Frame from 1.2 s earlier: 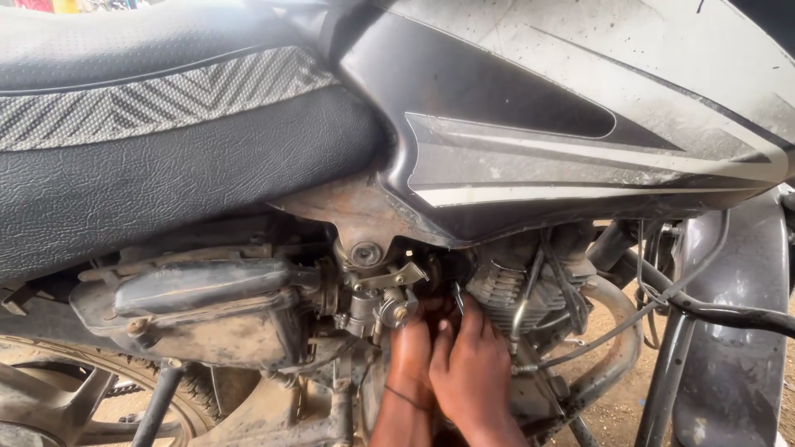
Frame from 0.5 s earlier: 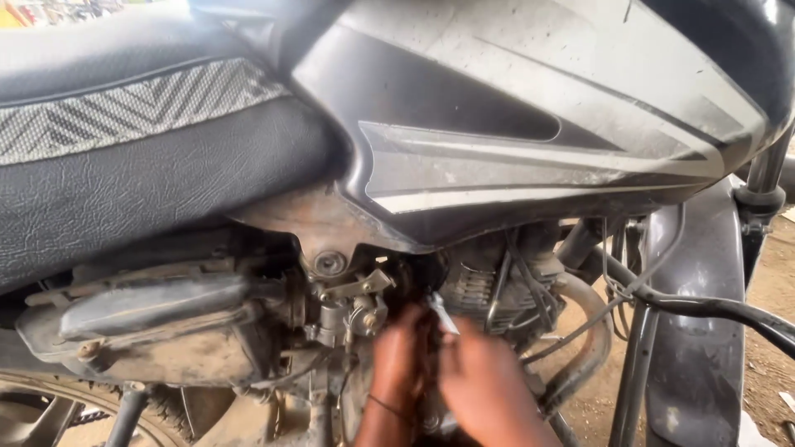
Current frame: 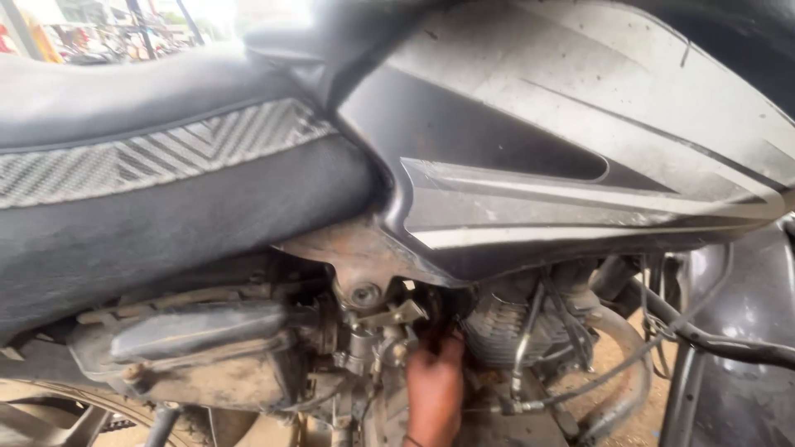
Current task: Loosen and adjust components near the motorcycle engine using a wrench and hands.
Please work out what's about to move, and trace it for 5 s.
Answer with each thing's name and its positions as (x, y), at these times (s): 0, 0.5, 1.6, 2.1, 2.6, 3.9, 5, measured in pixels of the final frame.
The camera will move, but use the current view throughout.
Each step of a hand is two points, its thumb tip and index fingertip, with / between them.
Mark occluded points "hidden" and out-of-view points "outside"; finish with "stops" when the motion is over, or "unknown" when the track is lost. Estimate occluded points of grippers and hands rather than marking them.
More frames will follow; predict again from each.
throttle cable with metal adjuster end: (522, 348) (522, 348) (485, 316) (458, 304) (437, 296) (431, 292) (437, 291)
left hand: (455, 335)/(452, 318) (454, 328)/(454, 313) (461, 347)/(464, 345) (437, 336)/(427, 330) (412, 331)/(406, 323) (410, 335)/(400, 338) (381, 353)/(375, 348)

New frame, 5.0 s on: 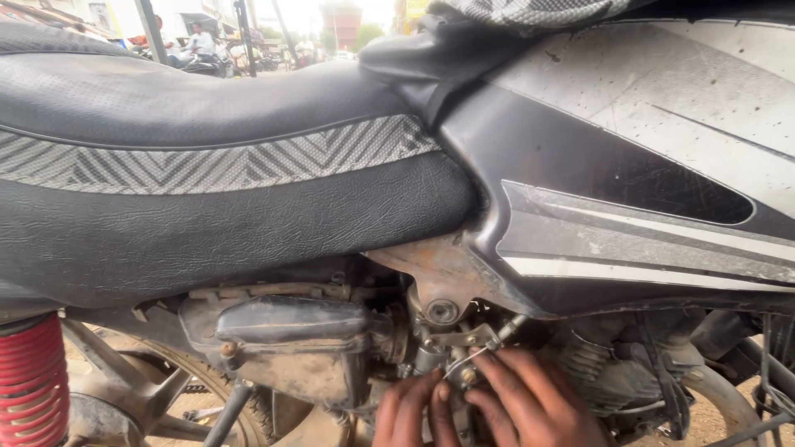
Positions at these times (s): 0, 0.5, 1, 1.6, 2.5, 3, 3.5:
throttle cable with metal adjuster end: (507, 332) (523, 330) (512, 333) (510, 329) (508, 327) (518, 332) (511, 335)
left hand: (439, 384)/(433, 378) (450, 389)/(441, 367) (448, 394)/(447, 351) (442, 381)/(441, 370) (451, 381)/(443, 387) (447, 375)/(447, 400) (442, 382)/(455, 393)
right hand: (474, 401)/(476, 358) (471, 384)/(489, 380) (477, 386)/(489, 382) (472, 385)/(483, 381) (470, 386)/(480, 377) (460, 404)/(476, 387) (463, 411)/(469, 392)

